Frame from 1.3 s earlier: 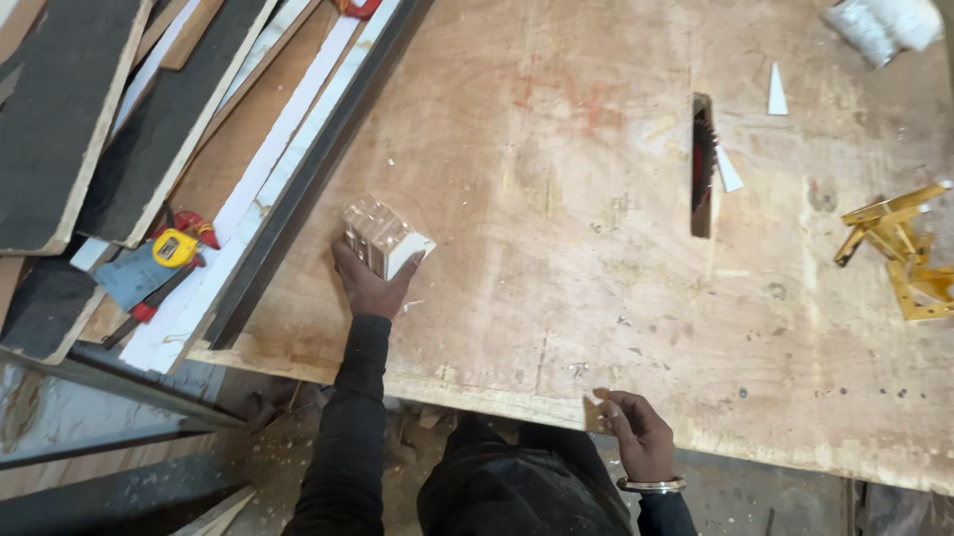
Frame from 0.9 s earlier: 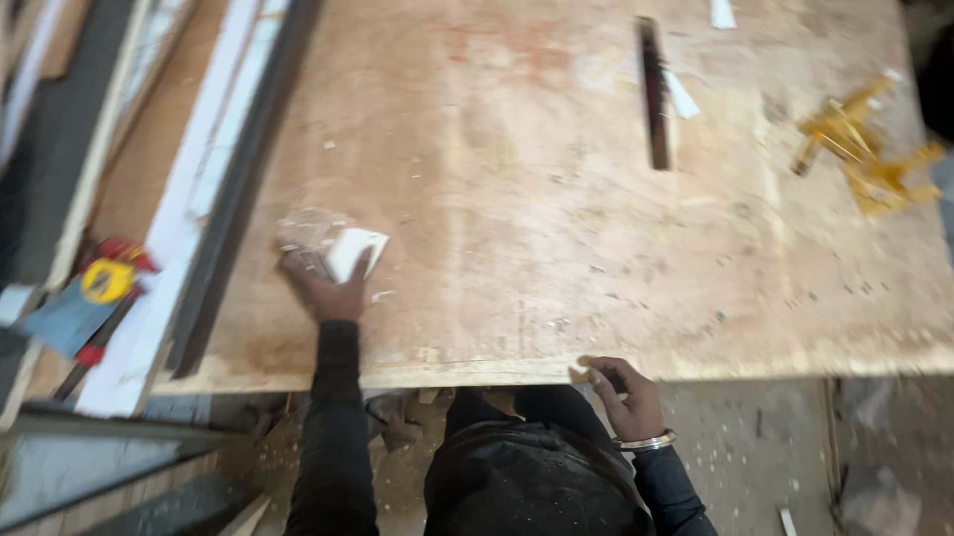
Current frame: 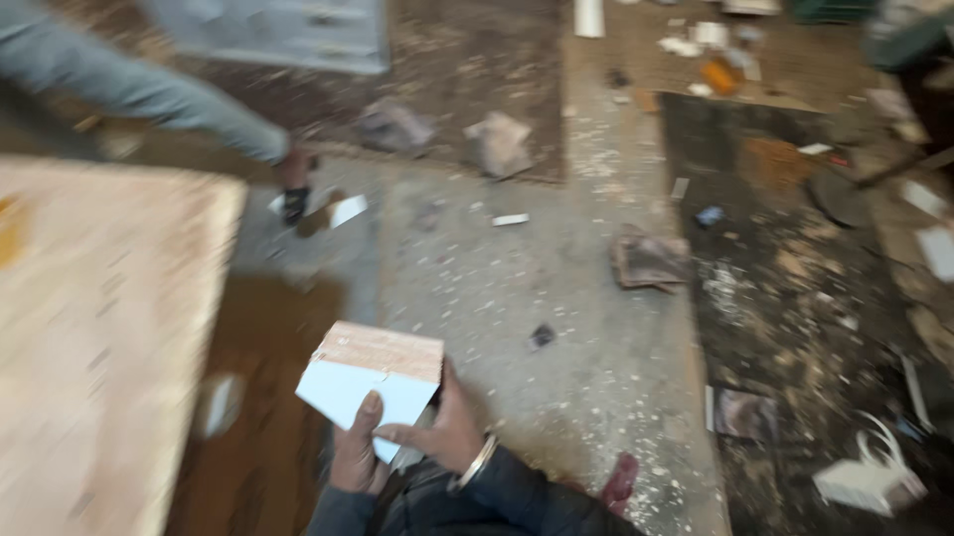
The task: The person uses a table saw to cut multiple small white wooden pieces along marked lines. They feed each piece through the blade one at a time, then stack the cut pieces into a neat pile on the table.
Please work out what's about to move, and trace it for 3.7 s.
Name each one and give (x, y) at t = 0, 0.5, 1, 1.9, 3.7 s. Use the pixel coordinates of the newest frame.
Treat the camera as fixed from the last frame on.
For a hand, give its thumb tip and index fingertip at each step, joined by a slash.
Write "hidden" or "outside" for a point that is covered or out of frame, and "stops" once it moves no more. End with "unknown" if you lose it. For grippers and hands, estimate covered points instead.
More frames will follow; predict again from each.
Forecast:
stack of white-faced cut wooden pieces: (373, 384) (420, 202) (527, 69) outside outside
left hand: (371, 398)/(370, 367) (436, 191)/(432, 185) (527, 90)/(521, 68) outside outside/(513, 3)
right hand: (384, 433)/(411, 351) (630, 59)/(618, 28) (550, 10)/outside outside outside

